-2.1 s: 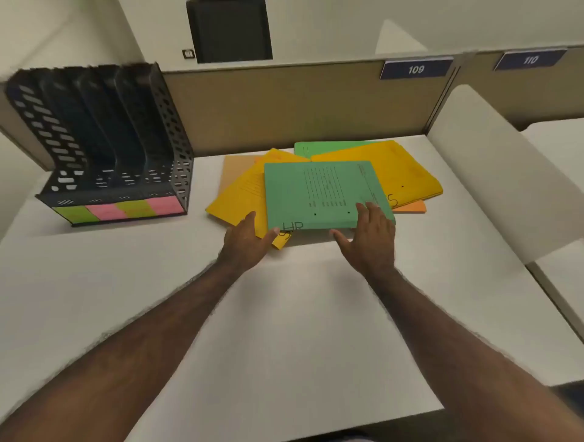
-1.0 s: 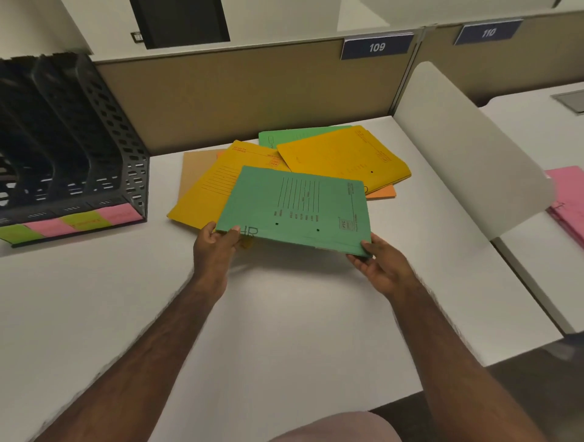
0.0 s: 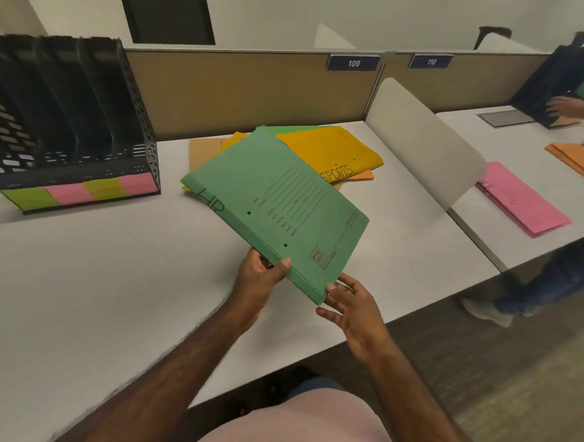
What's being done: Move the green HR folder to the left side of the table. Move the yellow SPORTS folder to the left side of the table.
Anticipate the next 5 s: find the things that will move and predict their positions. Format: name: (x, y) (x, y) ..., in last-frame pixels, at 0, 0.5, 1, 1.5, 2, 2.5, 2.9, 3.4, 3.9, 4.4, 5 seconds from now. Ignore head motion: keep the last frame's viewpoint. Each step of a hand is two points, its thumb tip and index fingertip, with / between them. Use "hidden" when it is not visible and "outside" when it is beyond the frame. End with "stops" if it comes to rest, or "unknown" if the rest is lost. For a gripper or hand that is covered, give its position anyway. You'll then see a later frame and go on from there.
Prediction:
dark green HR folder: (276, 211) (254, 212) (200, 252) (105, 292) (69, 323) (70, 334) (63, 341) (2, 353) stops
left hand: (288, 262)/(280, 239) (225, 264)/(225, 244) (124, 307)/(110, 276) outside outside outside outside (74, 339)/(46, 321) (211, 305)/(192, 284) (235, 280)/(220, 258) (252, 250)/(240, 233)
right hand: (330, 285)/(335, 274) (322, 239)/(337, 219) (234, 254)/(238, 239) (80, 304)/(106, 286) outside/(6, 326) outside (3, 371)/(64, 321) (163, 325)/(205, 283) (278, 302)/(309, 269) (287, 273)/(320, 249) (288, 248)/(316, 219)

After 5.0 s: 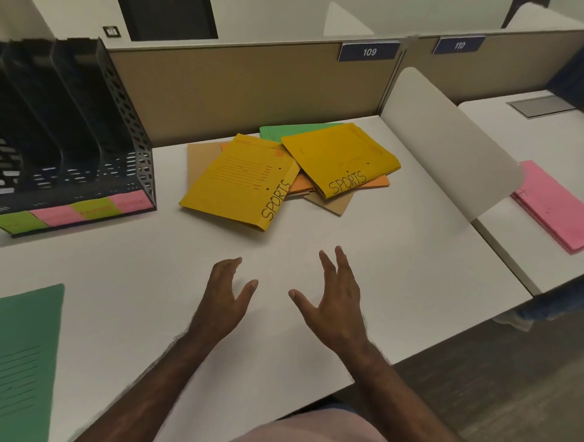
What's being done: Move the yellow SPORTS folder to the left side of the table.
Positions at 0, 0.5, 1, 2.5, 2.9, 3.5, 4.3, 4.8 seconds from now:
yellow SPORTS folder: (242, 180) (242, 182) (234, 178) (197, 276) (210, 305) (220, 303) (189, 320) (189, 326)
left hand: (253, 282)/(240, 261) (258, 212)/(258, 225) (247, 209)/(242, 206) (8, 297)/(20, 291) outside/(26, 292) (114, 358)/(112, 346) (94, 372)/(95, 364) (106, 359)/(89, 345)
right hand: (292, 287)/(324, 249) (310, 255)/(331, 223) (321, 253)/(343, 224) (231, 303)/(273, 252) (229, 305)/(256, 266) (234, 306)/(257, 287) (171, 351)/(203, 309) (181, 349)/(222, 300)

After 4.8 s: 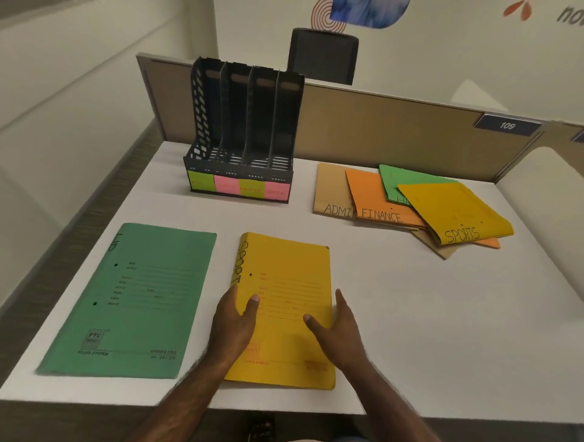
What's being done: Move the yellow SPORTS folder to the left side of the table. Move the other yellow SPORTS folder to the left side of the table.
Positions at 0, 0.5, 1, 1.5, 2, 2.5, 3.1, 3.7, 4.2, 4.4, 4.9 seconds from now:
yellow SPORTS folder: (283, 306) (252, 287) stops
yellow SPORTS folder: (454, 211) (454, 211) (454, 211) (455, 211) (448, 214) (458, 233) (461, 256) (457, 268) (499, 299) (499, 300) (469, 288)
left hand: (257, 293)/(240, 280) (359, 270)/(345, 254) (446, 253)/(432, 245) (449, 233)/(437, 232) (442, 238)/(435, 231) (438, 230)/(431, 225) (436, 254)/(416, 236) (464, 287)/(454, 262) (484, 305)/(479, 278) (488, 295)/(483, 265) (486, 287)/(460, 256)
right hand: (306, 311)/(339, 288) (383, 298)/(415, 278) (481, 281)/(509, 272) (512, 244)/(531, 242) (516, 222)/(522, 223) (526, 256)/(524, 256) (536, 304)/(518, 290) (547, 343)/(551, 334) outside (578, 325)/(569, 312) (538, 308)/(525, 295)

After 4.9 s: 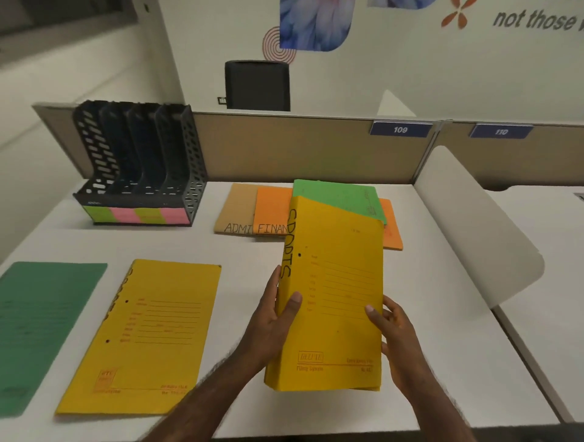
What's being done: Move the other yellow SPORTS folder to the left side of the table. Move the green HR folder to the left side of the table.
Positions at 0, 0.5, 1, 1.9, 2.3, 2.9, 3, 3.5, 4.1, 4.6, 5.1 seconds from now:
yellow SPORTS folder: (330, 293) (277, 297) (196, 304) (165, 333) (173, 331) (158, 328) stops
bright green HR folder: (342, 196) (342, 196) (342, 196) (342, 196) (342, 196) (342, 196) (342, 196) (342, 196) (343, 195) (346, 202) (343, 213)
left hand: (295, 293)/(281, 264) (231, 303)/(220, 284) (139, 307)/(135, 294) (107, 319)/(105, 316) (117, 316)/(106, 308) (203, 281)/(194, 265) (220, 275)/(212, 259) (287, 242)/(276, 229) (305, 206)/(286, 197) (293, 202)/(288, 197) (307, 228)/(292, 229)
right hand: (371, 307)/(377, 295) (307, 304)/(315, 292) (216, 309)/(236, 299) (169, 327)/(194, 321) (175, 329)/(216, 316) (234, 304)/(265, 286) (253, 295)/(282, 279) (338, 257)/(360, 250) (369, 217)/(391, 215) (383, 224)/(381, 219) (371, 255)/(373, 246)

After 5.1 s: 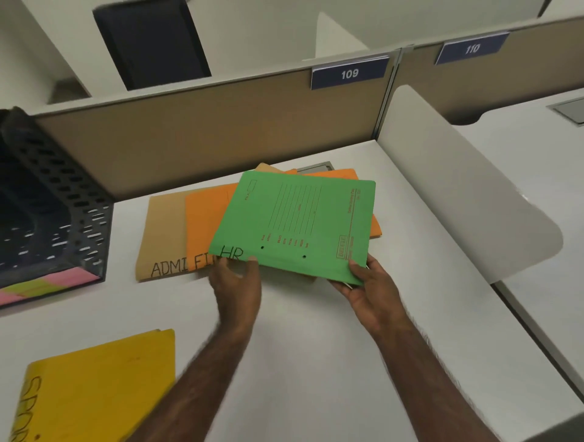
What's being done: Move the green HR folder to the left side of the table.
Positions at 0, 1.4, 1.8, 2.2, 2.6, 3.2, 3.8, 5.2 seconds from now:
bright green HR folder: (299, 223) (216, 314) (190, 337) (145, 388) (78, 422) outside outside outside
left hand: (255, 259)/(237, 260) (63, 438)/(63, 414) outside outside outside outside outside outside
right hand: (347, 269)/(347, 253) (290, 363)/(308, 333) (216, 404)/(225, 358) outside/(167, 405) outside outside outside outside

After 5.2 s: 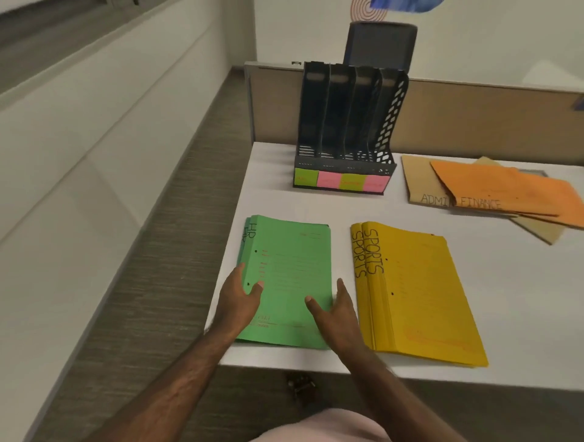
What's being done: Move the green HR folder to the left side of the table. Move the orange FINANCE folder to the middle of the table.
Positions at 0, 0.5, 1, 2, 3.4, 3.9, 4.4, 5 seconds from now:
bright green HR folder: (287, 281) (271, 272) stops
orange FINANCE folder: (488, 187) (488, 187) (488, 187) (488, 187) (488, 187) (484, 190) (491, 196) (509, 231)
left hand: (262, 283)/(245, 263) (357, 331)/(341, 293) (505, 407)/(490, 350) outside (504, 216)/(483, 202) (484, 207)/(460, 199) (491, 208)/(495, 203) (544, 251)/(526, 249)
right hand: (309, 299)/(341, 278) (385, 372)/(431, 343) outside outside (555, 239)/(566, 226) (556, 202)/(569, 198) (572, 208)/(562, 210) outside

